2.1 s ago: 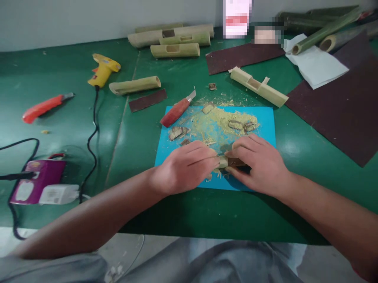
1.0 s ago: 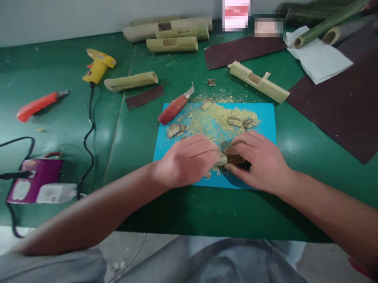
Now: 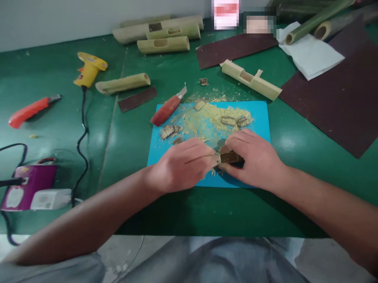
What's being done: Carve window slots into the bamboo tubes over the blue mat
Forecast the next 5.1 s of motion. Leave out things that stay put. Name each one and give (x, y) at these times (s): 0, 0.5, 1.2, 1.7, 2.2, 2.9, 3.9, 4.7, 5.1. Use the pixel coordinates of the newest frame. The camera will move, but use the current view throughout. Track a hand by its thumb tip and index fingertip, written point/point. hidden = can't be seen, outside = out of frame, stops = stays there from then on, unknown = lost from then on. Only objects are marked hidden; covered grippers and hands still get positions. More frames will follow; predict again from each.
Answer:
left hand: (212, 161)/(217, 164) (209, 166)/(215, 167) (203, 167)/(207, 169) (204, 160)/(209, 158) (204, 163)/(209, 163) (204, 160)/(209, 161) (205, 155)/(208, 160) (207, 158)/(210, 164) (209, 155)/(210, 159)

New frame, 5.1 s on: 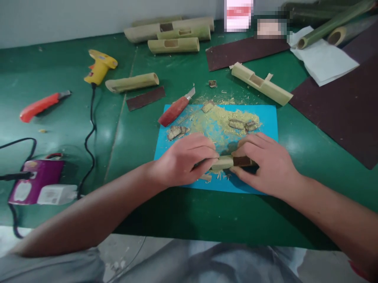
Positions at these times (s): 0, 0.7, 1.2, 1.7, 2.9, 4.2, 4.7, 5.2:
small folded piece of dark sandpaper: hidden (202, 158) (205, 157) (207, 169) hidden hidden hidden hidden
left hand: (216, 158)/(217, 162) (218, 155)/(222, 157) (223, 154)/(223, 158) (225, 161)/(223, 166) (226, 164)/(224, 168) (216, 160)/(220, 160) (216, 164)/(218, 165) (213, 157)/(215, 154)
right hand: (232, 164)/(237, 161) (231, 164)/(236, 161) (230, 164)/(234, 161) (229, 163)/(234, 161) (228, 163)/(234, 161) (234, 161)/(238, 158) (232, 161)/(238, 156) (232, 159)/(233, 151)

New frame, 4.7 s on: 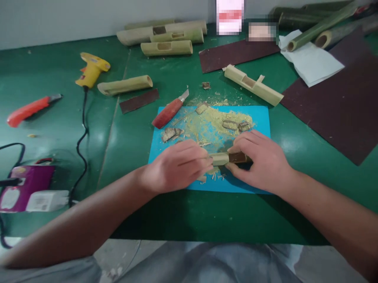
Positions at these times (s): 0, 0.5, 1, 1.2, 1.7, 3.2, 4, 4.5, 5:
left hand: (211, 164)/(213, 165) (208, 158)/(211, 155) (207, 157)/(211, 154) (206, 157)/(211, 154) (206, 156)/(212, 155) (207, 163)/(214, 165) (207, 160)/(212, 163) (206, 160)/(211, 164) (206, 158)/(212, 158)
right hand: (227, 161)/(233, 156) (227, 159)/(228, 151) (226, 159)/(228, 152) (226, 158)/(228, 152) (226, 158)/(228, 153) (226, 158)/(225, 152) (226, 159)/(225, 151) stops

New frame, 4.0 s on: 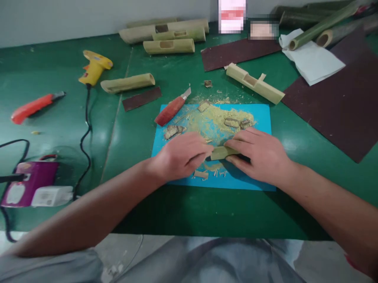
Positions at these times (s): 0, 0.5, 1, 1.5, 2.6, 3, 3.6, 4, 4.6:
short green bamboo tube with a slot: (227, 152) (228, 153) (228, 154) (228, 155) (226, 160) stops
left hand: (209, 158)/(214, 161) (208, 157)/(213, 161) (208, 156)/(214, 156) (207, 156)/(214, 159) (210, 155)/(212, 158) (212, 156)/(212, 159) (210, 157)/(211, 160) (210, 157)/(210, 162) (208, 156)/(207, 164)
right hand: (227, 156)/(226, 149) (228, 156)/(226, 149) (227, 157)/(227, 147) (228, 159)/(226, 150) (224, 164)/(228, 156) stops

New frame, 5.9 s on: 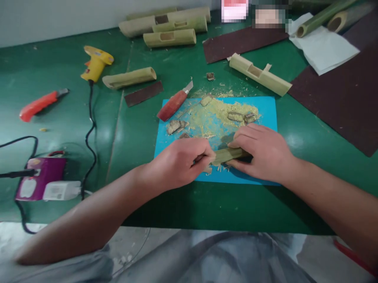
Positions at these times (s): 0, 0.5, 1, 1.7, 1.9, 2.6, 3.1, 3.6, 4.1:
short green bamboo tube with a slot: (229, 154) (231, 151) (230, 154) (231, 155) (234, 152) (234, 152) (239, 147) (235, 144) (236, 145)
small folded piece of dark sandpaper: (200, 159) (208, 151) (199, 158) (201, 160) (211, 153) (210, 151) (204, 140) (204, 140) hidden
left hand: (211, 152)/(209, 160) (211, 151)/(210, 158) (211, 152)/(208, 161) (214, 152)/(211, 161) (215, 152)/(212, 160) (220, 148)/(218, 155) (216, 139)/(218, 137) (217, 135)/(218, 137) (221, 137)/(221, 142)
right hand: (227, 159)/(233, 151) (227, 158)/(232, 151) (227, 159)/(232, 150) (227, 159)/(232, 150) (228, 158)/(232, 150) (228, 158)/(231, 149) (241, 152)/(241, 144) (236, 149)/(243, 150) (239, 153)/(244, 154)

